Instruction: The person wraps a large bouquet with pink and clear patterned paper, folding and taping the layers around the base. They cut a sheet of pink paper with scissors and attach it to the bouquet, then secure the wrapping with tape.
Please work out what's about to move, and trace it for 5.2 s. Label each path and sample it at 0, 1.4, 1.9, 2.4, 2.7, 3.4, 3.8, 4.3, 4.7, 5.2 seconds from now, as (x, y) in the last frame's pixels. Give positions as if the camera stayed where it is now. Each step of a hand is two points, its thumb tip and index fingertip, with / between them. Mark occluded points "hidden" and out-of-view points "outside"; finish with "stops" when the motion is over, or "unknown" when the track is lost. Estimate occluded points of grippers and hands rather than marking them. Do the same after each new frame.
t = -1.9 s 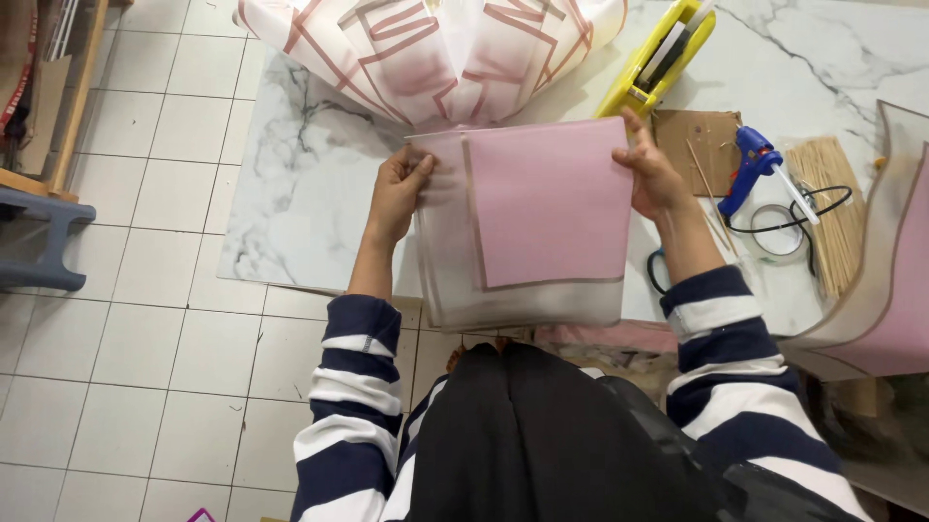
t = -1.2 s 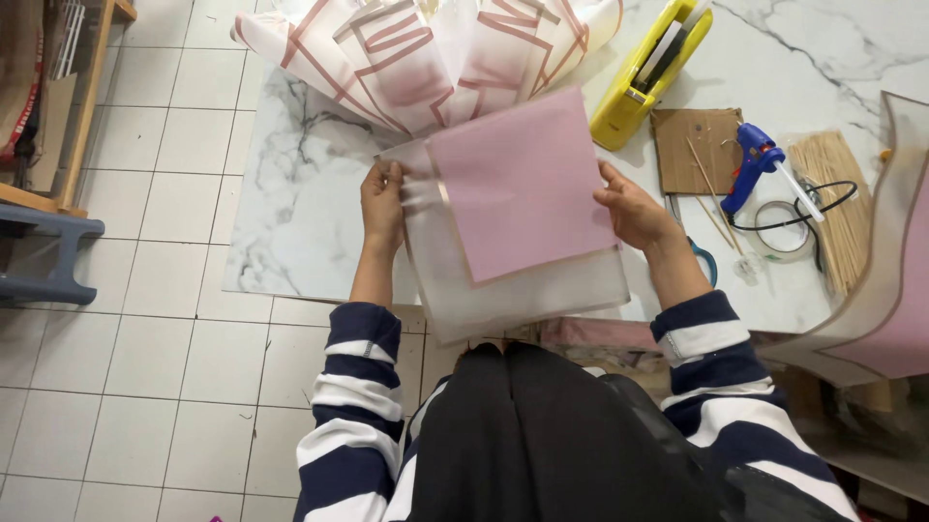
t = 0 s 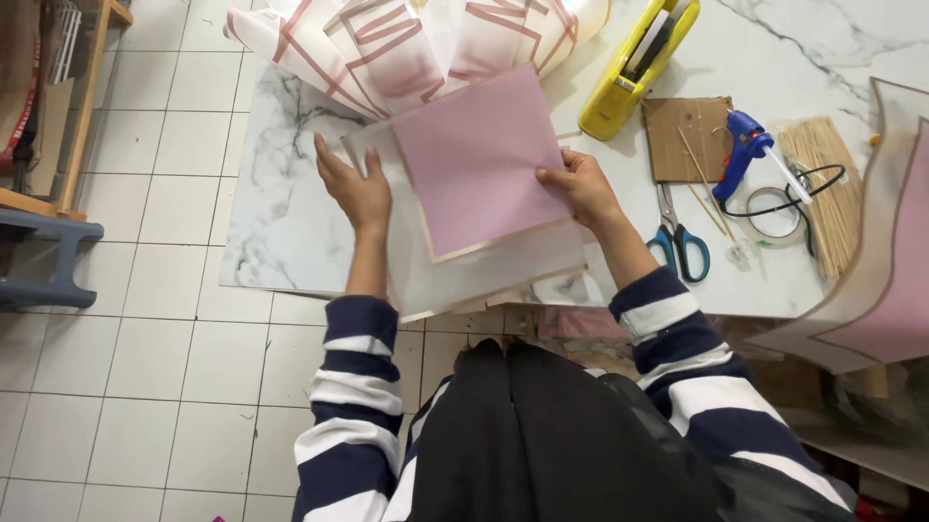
pink wrapping sheet with translucent border: (472, 191) (436, 191) stops
blue-handled scissors: (674, 232) (656, 269) (569, 346) (573, 309) (569, 345) (573, 309) (555, 280) (537, 270) (530, 248) (516, 204)
left hand: (368, 145)/(315, 131) (516, 217)/(492, 179) unknown
right hand: (533, 174)/(535, 162) (654, 284)/(670, 255) (606, 351)/(544, 345) (633, 323)/(550, 298) (634, 358)/(562, 354) (637, 316)/(567, 294) (630, 286)/(555, 259) (624, 286)/(554, 237) (614, 267)/(554, 225) (603, 223)/(549, 182)

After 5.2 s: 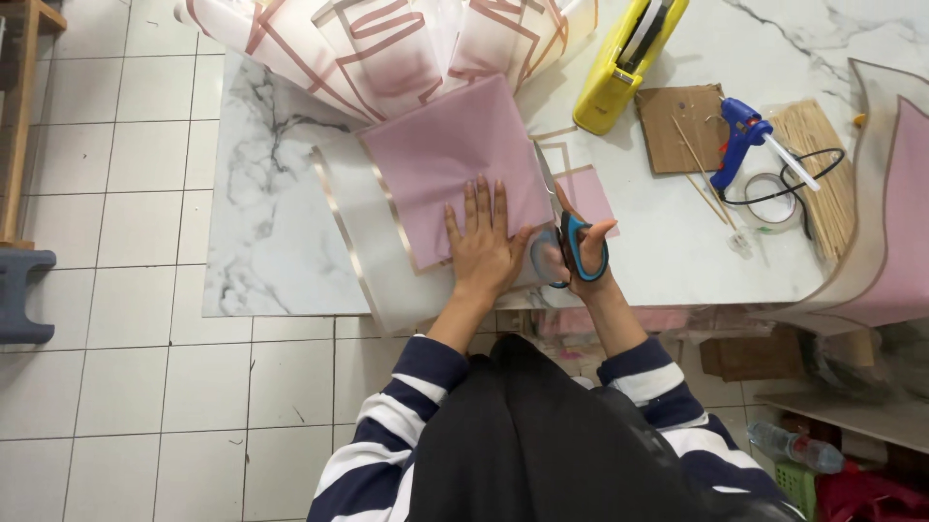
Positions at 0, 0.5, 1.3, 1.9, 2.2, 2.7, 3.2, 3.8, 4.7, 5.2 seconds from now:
pink wrapping sheet with translucent border: (438, 200) (436, 196) (442, 198) (464, 195) (528, 181) (641, 208) (589, 214) (513, 226) (528, 248) (476, 247)
second pink wrapping sheet with translucent border: hidden hidden hidden hidden hidden (617, 220) (634, 200) (619, 194) stops
blue-handled scissors: (560, 222) (549, 152) (615, 184) (636, 195) stops
left hand: (530, 228)/(500, 183) (525, 225)/(501, 182) (511, 220)/(499, 185) (566, 250)/(522, 177) (585, 253)/(610, 203) (574, 221)/(613, 183) (526, 177)/(544, 152) (406, 189)/(419, 187) (462, 176)/(451, 163) (451, 158)/(445, 161)
right hand: (617, 224)/(553, 183) (601, 144)/(532, 115) (618, 211)/(631, 181) (538, 187)/(541, 186) (650, 150)/(615, 186) (661, 188)/(706, 153) (592, 195)/(601, 167) (592, 130)/(577, 116) (536, 166)/(538, 155) (498, 170)/(480, 159)

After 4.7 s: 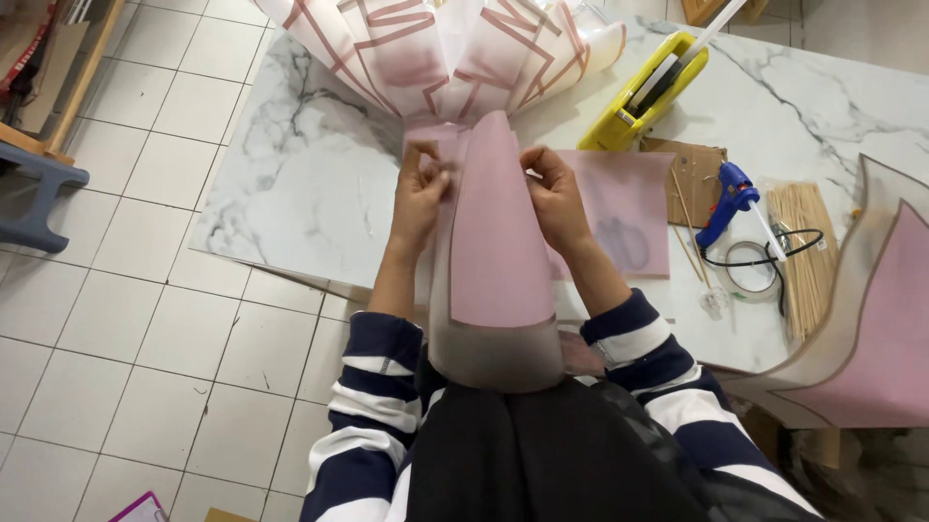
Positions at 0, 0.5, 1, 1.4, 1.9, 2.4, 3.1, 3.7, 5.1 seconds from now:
pink wrapping sheet with translucent border: (493, 254) (443, 241) (424, 215) (432, 239) (429, 227) (427, 229) (422, 51) (434, 149) (417, 158)
left hand: (447, 173)/(438, 158) (435, 151)/(432, 154) (435, 129)/(426, 135) (421, 153)/(423, 158) (407, 129)/(408, 136) (413, 129)/(410, 130) (362, 41)/(377, 36) (445, 252)/(457, 245) (460, 248)/(458, 218)
right hand: (518, 179)/(519, 168) (483, 175)/(467, 161) (444, 135)/(450, 137) (453, 158)/(456, 164) (452, 150)/(461, 138) (462, 145)/(466, 146) (509, 50)/(497, 59) (481, 237)/(484, 232) (633, 100)/(643, 110)

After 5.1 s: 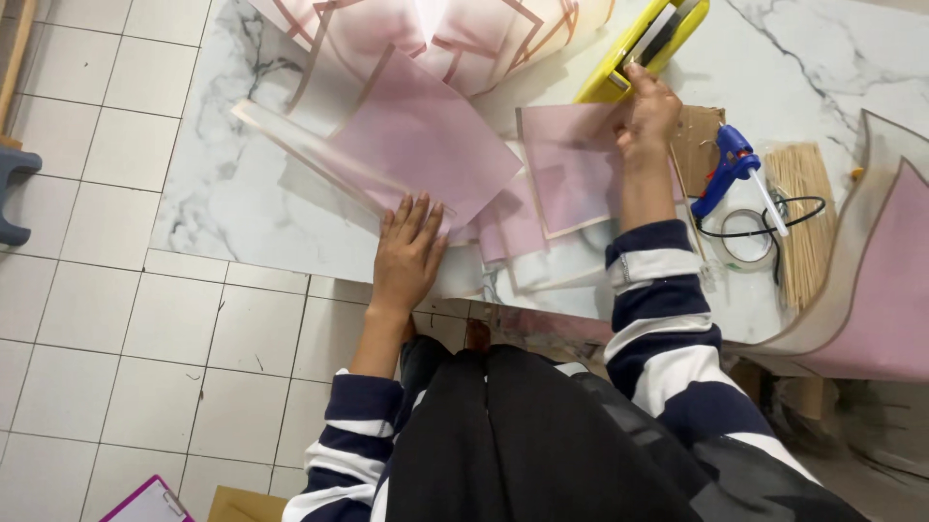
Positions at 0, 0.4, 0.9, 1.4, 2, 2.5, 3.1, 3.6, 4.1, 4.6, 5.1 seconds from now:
pink wrapping sheet with translucent border: (392, 142) (396, 137) (396, 136) (395, 141) (393, 143) (392, 145) (396, 145) (360, 150) stops
right hand: (627, 63)/(638, 74) (616, 80)/(608, 90) (611, 90)/(606, 90) (613, 90)/(609, 100) (463, 216)/(455, 207) (455, 215)/(466, 203) (495, 186)/(540, 162) (433, 207)/(435, 206) (446, 195)/(446, 187) (442, 183)/(444, 178) (467, 190)/(474, 198)

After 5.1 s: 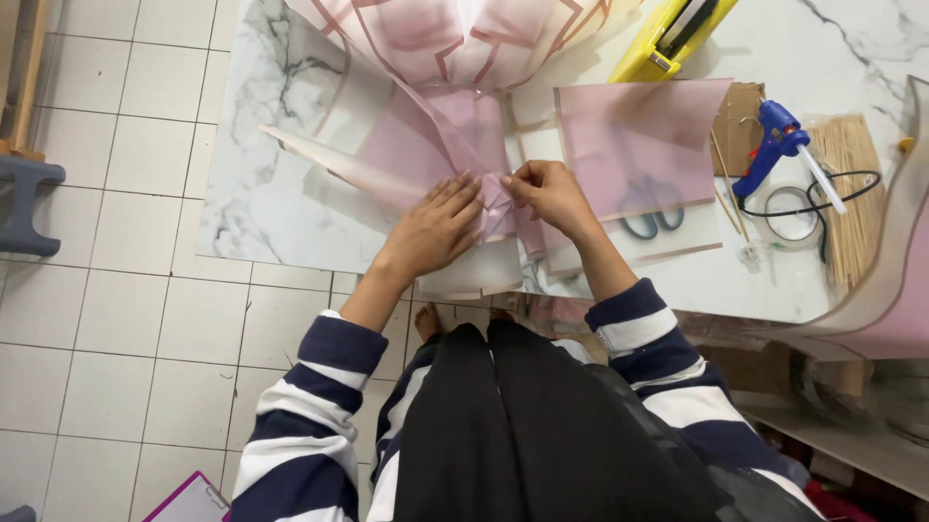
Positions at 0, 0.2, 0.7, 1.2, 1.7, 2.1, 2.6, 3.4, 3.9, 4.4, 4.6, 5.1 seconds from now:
pink wrapping sheet with translucent border: (399, 145) (400, 149) (403, 156) (403, 152) (408, 150) (405, 149) (406, 158) (405, 156) (404, 153) (403, 151) (405, 150) (436, 176)
second pink wrapping sheet with translucent border: (636, 161) (636, 161) (636, 161) (636, 161) (615, 173) (619, 174) (612, 181) (613, 175) (624, 159) stops
left hand: (484, 232)/(484, 198) (475, 233)/(483, 199) (480, 233)/(486, 188) (482, 233)/(488, 184) (484, 231)/(488, 182) (485, 235)/(489, 185) (484, 236)/(490, 188) (481, 237)/(488, 186) (483, 237)/(488, 187) (481, 237)/(491, 187) (477, 262)/(491, 188) (465, 205)/(503, 167)
right hand: (505, 181)/(511, 189) (502, 191)/(506, 195) (505, 187)/(509, 197) (492, 187)/(505, 188) (629, 126)/(655, 135) (673, 38)/(672, 39) (659, 72)/(647, 78) (599, 105)/(595, 114) (492, 200)/(506, 175) (499, 203)/(536, 190) (530, 203)/(543, 178) (504, 170)/(511, 161)

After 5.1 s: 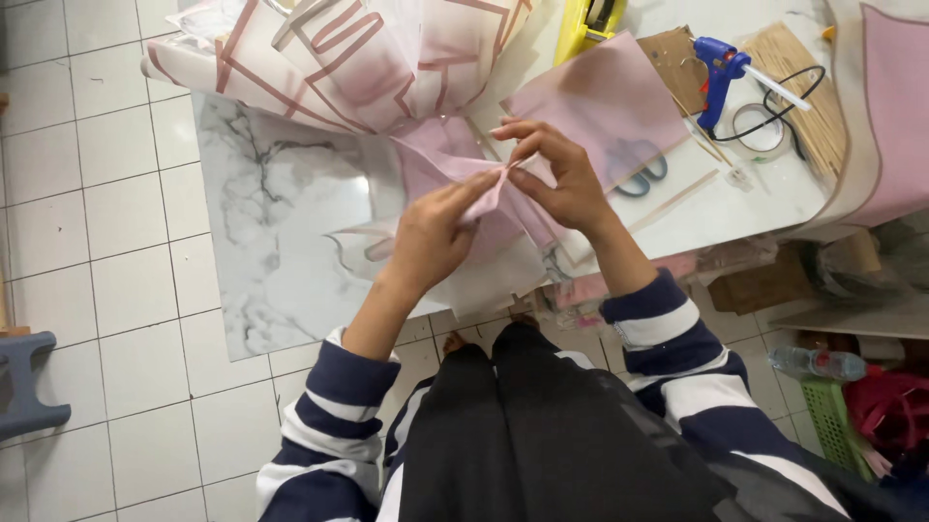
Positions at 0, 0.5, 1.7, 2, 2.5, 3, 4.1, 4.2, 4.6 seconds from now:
pink wrapping sheet with translucent border: (443, 203) (547, 217) (451, 226) (452, 223) (454, 218) (469, 214) stops
left hand: (476, 221)/(502, 174) (492, 87)/(498, 64) (386, 148)/(382, 143) (387, 142)/(369, 144) (413, 117)/(391, 150) (441, 120)/(398, 125) stops
right hand: (503, 176)/(506, 166) (540, 84)/(552, 77) (427, 124)/(432, 118) (429, 123)/(442, 119) (429, 123)/(446, 120) (448, 139)/(437, 125) (479, 288)/(469, 278) (486, 288)/(477, 277) (430, 324)/(429, 334)

